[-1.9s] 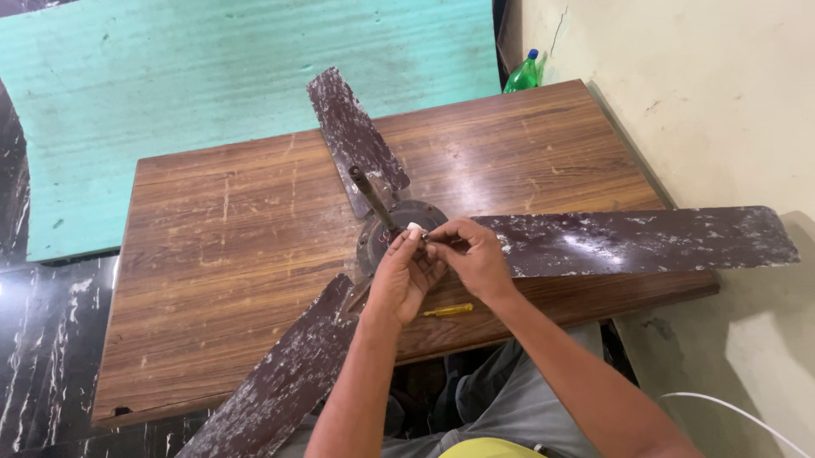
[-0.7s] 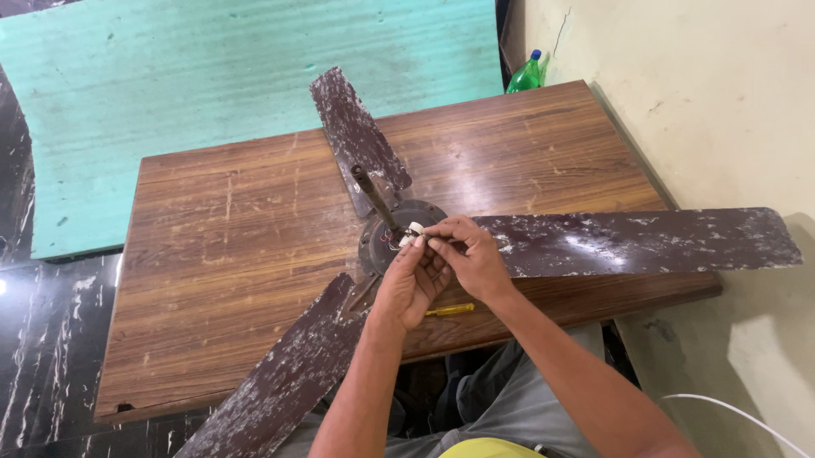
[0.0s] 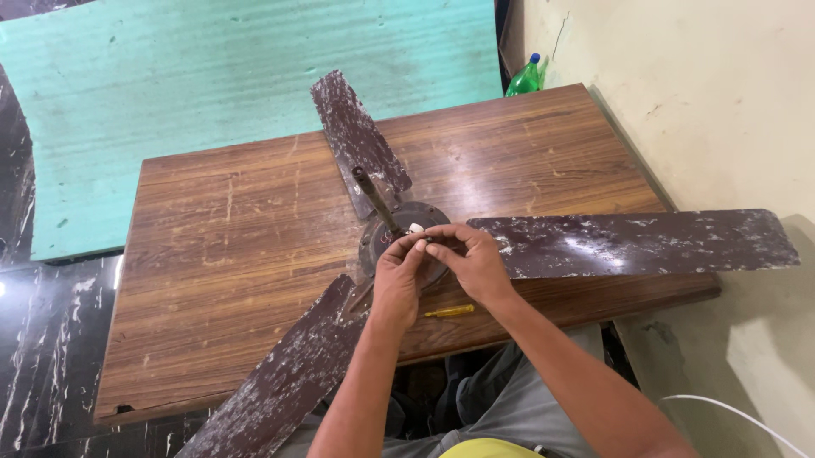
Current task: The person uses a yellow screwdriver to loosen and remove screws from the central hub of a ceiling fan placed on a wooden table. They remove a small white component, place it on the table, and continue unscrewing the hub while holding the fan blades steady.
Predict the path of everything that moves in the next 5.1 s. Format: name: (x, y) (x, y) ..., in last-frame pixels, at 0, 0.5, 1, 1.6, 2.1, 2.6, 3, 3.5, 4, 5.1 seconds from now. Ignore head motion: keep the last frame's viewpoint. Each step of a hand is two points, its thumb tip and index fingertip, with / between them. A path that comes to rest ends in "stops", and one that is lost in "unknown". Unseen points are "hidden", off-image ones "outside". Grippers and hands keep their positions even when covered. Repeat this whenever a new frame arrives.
yellow screwdriver: (450, 310) (450, 310) (450, 310) (450, 310) (450, 310) (450, 310) (450, 310) (451, 317) (394, 312) (357, 254)
small dark screw: (424, 238) (429, 236) (425, 241) (430, 243) (445, 242) (475, 219) (495, 204) (516, 188) stops
left hand: (421, 242)/(425, 236) (424, 243)/(424, 236) (423, 242)/(429, 238) (424, 243)/(424, 238) (435, 257)/(431, 248) (448, 329)/(439, 302) (448, 325)/(439, 307) (443, 325)/(438, 311) (399, 320)/(390, 306) (349, 257)/(340, 235)
right hand: (430, 248)/(427, 234) (436, 244)/(432, 231) (427, 252)/(424, 238) (433, 253)/(432, 237) (449, 245)/(443, 228) (509, 180)/(509, 174) (515, 188)/(514, 185) (509, 163)/(514, 152) (387, 253)/(397, 196) (392, 247)/(412, 218)

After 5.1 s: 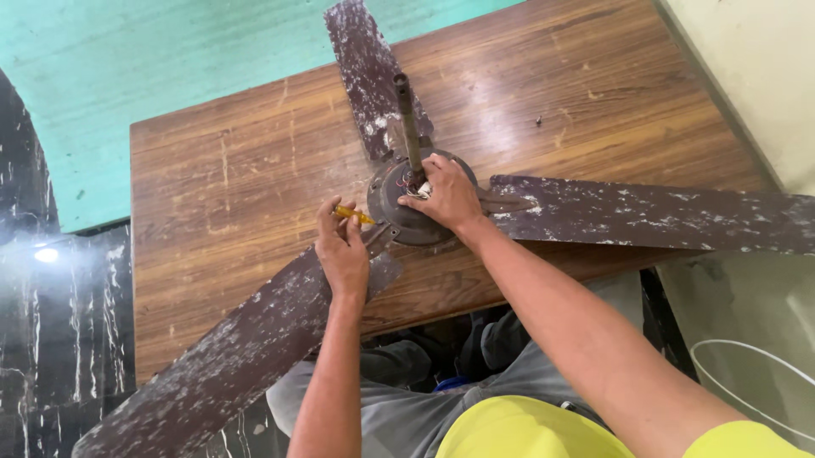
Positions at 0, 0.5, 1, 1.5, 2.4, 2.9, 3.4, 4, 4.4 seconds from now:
yellow screwdriver: (358, 216) (361, 212) (369, 206) (376, 201) (367, 222) stops
left hand: (352, 218)/(339, 196) (357, 214)/(343, 190) (368, 210)/(360, 181) (375, 204)/(368, 177) (370, 222)/(357, 198) (367, 223)/(359, 198) (360, 224)/(353, 202) (361, 226)/(354, 212) (366, 221)/(356, 195)

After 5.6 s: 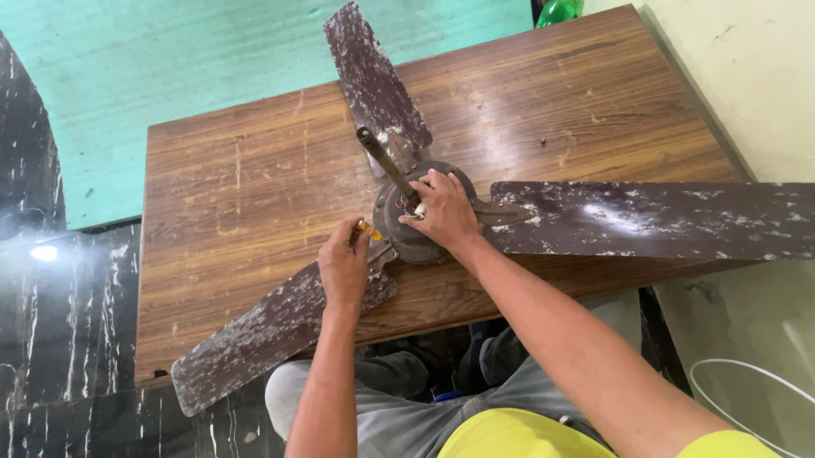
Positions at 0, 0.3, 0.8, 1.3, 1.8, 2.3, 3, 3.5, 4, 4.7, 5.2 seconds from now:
left hand: (369, 230)/(360, 218) (372, 229)/(364, 205) (365, 233)/(363, 211) (374, 231)/(371, 203) (374, 230)/(367, 213) (375, 231)/(373, 205) (372, 231)/(359, 206) (370, 233)/(366, 201) (374, 231)/(365, 213) (372, 234)/(369, 210) (376, 231)/(365, 221)

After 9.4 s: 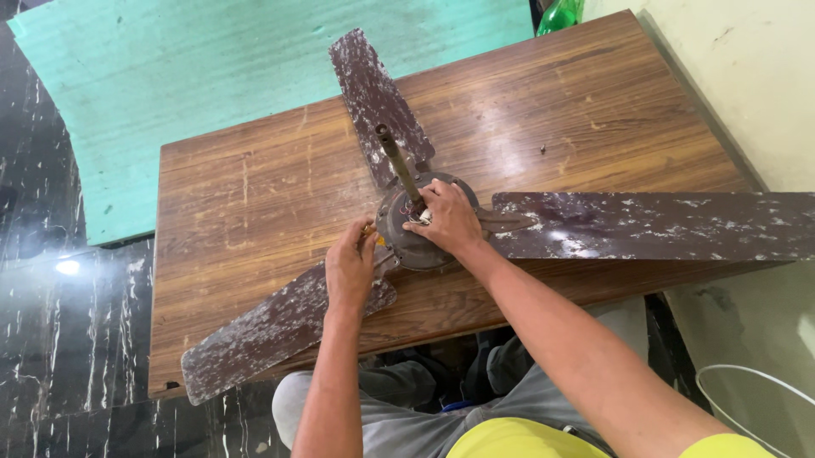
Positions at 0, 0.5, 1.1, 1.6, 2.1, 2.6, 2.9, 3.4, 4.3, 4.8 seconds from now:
yellow screwdriver: (378, 238) (376, 237) (375, 237) (376, 238) (376, 238) (376, 242) (370, 236) (378, 235) (375, 232) (376, 215)
brown three-blade ceiling fan: (427, 221) (427, 221) (427, 221) (428, 224) (429, 224) (429, 227) (427, 223) (428, 220) (396, 215) (427, 206)
left hand: (373, 236)/(369, 218) (374, 234)/(363, 208) (376, 236)/(368, 227) (374, 236)/(368, 209) (373, 237)/(370, 221) (380, 236)/(368, 230) (378, 240)/(370, 233) (383, 237)/(374, 232) (371, 240)/(368, 221) (391, 305)/(350, 227)
right hand: (404, 228)/(417, 196) (404, 230)/(419, 194) (405, 229)/(419, 198) (406, 232)/(419, 198) (405, 232)/(420, 198) (406, 232)/(420, 201) (405, 230)/(426, 198) (406, 229)/(420, 197) (374, 253)/(367, 215) (375, 213)/(363, 194)

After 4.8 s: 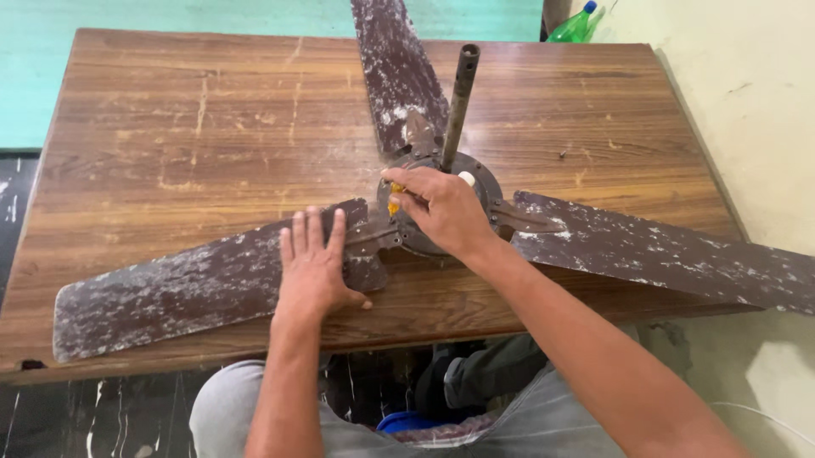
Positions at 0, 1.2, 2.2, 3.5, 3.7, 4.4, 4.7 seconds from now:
left hand: (369, 310)/(337, 209) (348, 270)/(369, 257) (387, 280)/(382, 274) stops
right hand: (395, 199)/(386, 173) (395, 200)/(387, 172) (401, 203)/(393, 173) (399, 196)/(397, 178) (401, 194)/(396, 174) (405, 188)/(404, 170) (406, 185)/(405, 171)

